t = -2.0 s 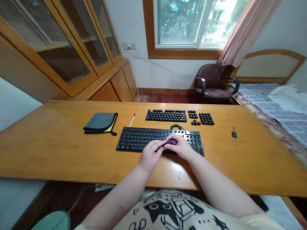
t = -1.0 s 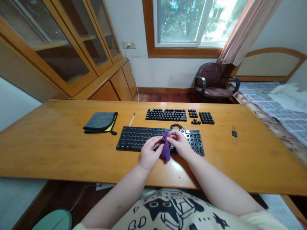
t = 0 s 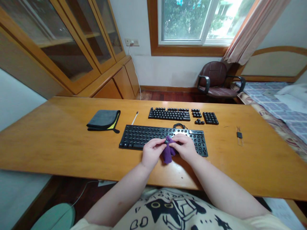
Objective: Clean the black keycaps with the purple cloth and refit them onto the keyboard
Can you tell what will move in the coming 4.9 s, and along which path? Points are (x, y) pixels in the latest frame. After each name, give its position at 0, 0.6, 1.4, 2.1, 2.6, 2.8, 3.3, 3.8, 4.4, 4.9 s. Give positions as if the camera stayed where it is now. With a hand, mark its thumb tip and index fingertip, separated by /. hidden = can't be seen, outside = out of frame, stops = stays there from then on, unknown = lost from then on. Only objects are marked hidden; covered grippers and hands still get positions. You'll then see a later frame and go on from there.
purple cloth: (168, 151) (169, 146) (167, 149) (166, 149) (168, 151) (168, 149) (171, 140) (171, 143) (185, 138) (177, 143)
left hand: (165, 145)/(165, 141) (164, 144)/(164, 136) (165, 144)/(162, 137) (164, 143)/(162, 141) (164, 143)/(162, 144) (167, 145)/(162, 141) (165, 143)/(159, 135) (166, 147)/(165, 139) (165, 143)/(163, 132) (167, 145)/(167, 134)
right hand: (169, 144)/(169, 143) (171, 140)/(168, 137) (168, 143)/(165, 137) (167, 146)/(164, 138) (168, 143)/(167, 142) (168, 141)/(167, 141) (174, 136)/(170, 132) (168, 143)/(167, 141) (180, 136)/(178, 133) (171, 147)/(168, 142)

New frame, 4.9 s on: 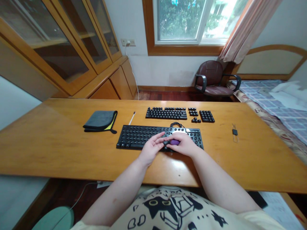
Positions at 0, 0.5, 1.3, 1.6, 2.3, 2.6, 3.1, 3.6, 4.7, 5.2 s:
purple cloth: (175, 142) (176, 140) (174, 145) (173, 146) (191, 131) (199, 120) (197, 120) (192, 124) (182, 137) (183, 136)
black keycap: (165, 142) (167, 142) (169, 147) (169, 149) (171, 148) (171, 148) (171, 148) (171, 148) hidden hidden
black keycap: (193, 121) (193, 121) (193, 121) (193, 121) (193, 121) (193, 121) (194, 121) (186, 123) (170, 131) (170, 130)
left hand: (164, 144)/(164, 133) (164, 143)/(166, 141) (167, 148)/(169, 145) (169, 149)/(170, 147) (170, 151)/(170, 147) (169, 150)/(170, 147) (171, 153)/(172, 146) (168, 148)/(170, 144) (172, 134)/(173, 130) (171, 134)/(171, 130)
right hand: (168, 146)/(165, 141) (172, 144)/(170, 141) (174, 150)/(174, 149) (173, 149)/(174, 150) (184, 132)/(184, 129) (197, 119)/(195, 117) (193, 121)/(193, 118) (185, 125)/(184, 122) (184, 135)/(180, 133) (184, 128)/(185, 128)

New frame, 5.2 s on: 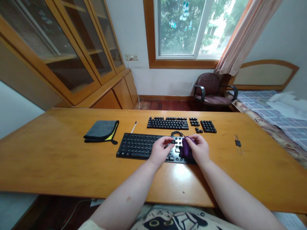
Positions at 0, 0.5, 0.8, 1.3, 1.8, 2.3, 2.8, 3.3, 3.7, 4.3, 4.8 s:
purple cloth: (186, 147) (180, 149) (178, 152) (178, 154) (180, 153) (180, 150) (178, 150) (179, 151) (178, 153) (180, 151) (182, 149)
black keycap: (173, 142) (175, 144) (178, 145) stops
left hand: (174, 145)/(173, 140) (176, 147)/(175, 141) (176, 147)/(177, 144) (178, 148)/(178, 145) (178, 148)/(178, 144) (176, 145)/(174, 142) (178, 147)/(177, 142) stops
right hand: (186, 138)/(188, 138) (185, 141)/(181, 138) (179, 149)/(177, 141) (179, 147)/(179, 147) (182, 145)/(181, 145) (184, 144)/(182, 141) (182, 147)/(180, 141) (180, 149)/(178, 142) (181, 147)/(180, 146) (184, 145)/(182, 143) (184, 147)/(182, 142)

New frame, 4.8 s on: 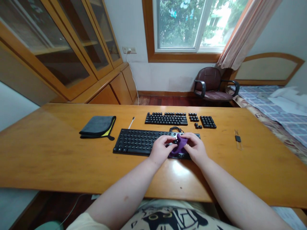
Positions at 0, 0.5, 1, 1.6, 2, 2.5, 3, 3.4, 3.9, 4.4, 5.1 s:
purple cloth: (180, 145) (180, 150) (180, 152) (185, 147) (185, 150) (184, 153) (185, 150) (185, 150) (185, 150) (187, 153) hidden
black keycap: (176, 141) (173, 146) (177, 143) (172, 138) (175, 140) (177, 140) (177, 142) (178, 142) (177, 144) (177, 146) (175, 154)
left hand: (176, 145)/(175, 140) (174, 147)/(177, 145) (175, 147)/(177, 143) (174, 141)/(172, 134) (176, 144)/(174, 139) (174, 143)/(177, 136) (176, 145)/(178, 140) (176, 146)/(177, 142) (175, 147)/(176, 143) (176, 148)/(177, 144) (174, 162)/(177, 143)
right hand: (183, 143)/(180, 138) (176, 146)/(177, 144) (179, 143)/(179, 143) (189, 138)/(186, 137) (180, 145)/(179, 141) (180, 141)/(178, 139) (180, 144)/(177, 141) (180, 144)/(178, 140) (179, 146)/(177, 142) (179, 147)/(177, 144) (177, 156)/(176, 154)

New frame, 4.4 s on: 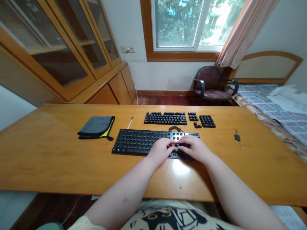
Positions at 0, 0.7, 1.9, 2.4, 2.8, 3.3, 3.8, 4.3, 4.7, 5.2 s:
purple cloth: (186, 152) hidden hidden (197, 142) (195, 142) (192, 143) (188, 143) (186, 144) (184, 142) (173, 148)
black keycap: (177, 146) (175, 154) (175, 153) (173, 152) stops
black keycap: (197, 127) (197, 127) (197, 127) (197, 127) (196, 127) (195, 130) (179, 139) (176, 139) (175, 139) (173, 138)
left hand: (176, 148)/(177, 144) (174, 161)/(177, 143) (174, 155)/(176, 144) (175, 156)/(174, 143) (170, 161)/(172, 143) (170, 157)/(172, 142) (175, 143)/(176, 135) (175, 143)/(175, 137) (176, 143)/(175, 139) (172, 139)/(174, 135)
right hand: (179, 147)/(176, 144) (176, 155)/(176, 154) (176, 157)/(176, 155) (194, 129)/(193, 130) (197, 128)/(196, 125) (196, 130)/(195, 130) (180, 142)/(180, 139) (180, 144)/(177, 139) (182, 137)/(182, 135) (177, 144)/(175, 136)

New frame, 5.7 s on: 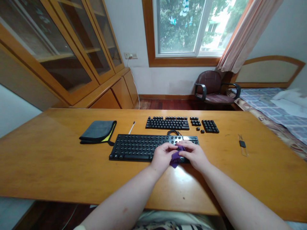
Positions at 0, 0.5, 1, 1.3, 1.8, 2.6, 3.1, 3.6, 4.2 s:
purple cloth: (177, 156) (179, 156) (178, 153) (179, 152) (180, 158) (186, 148) (178, 153) (181, 155) (195, 153)
left hand: (177, 150)/(177, 148) (179, 152)/(178, 147) (175, 146)/(177, 142) (179, 150)/(177, 147) (181, 151)/(175, 149) (177, 148)/(174, 141) (176, 154)/(180, 149) (178, 152)/(179, 149) (177, 148)/(173, 141)
right hand: (179, 153)/(177, 145) (181, 147)/(182, 148) (183, 147)/(181, 143) (182, 148)/(183, 141) (180, 154)/(179, 147) (191, 139)/(189, 138) (176, 154)/(179, 146) (180, 149)/(183, 148) (195, 143)/(194, 142)

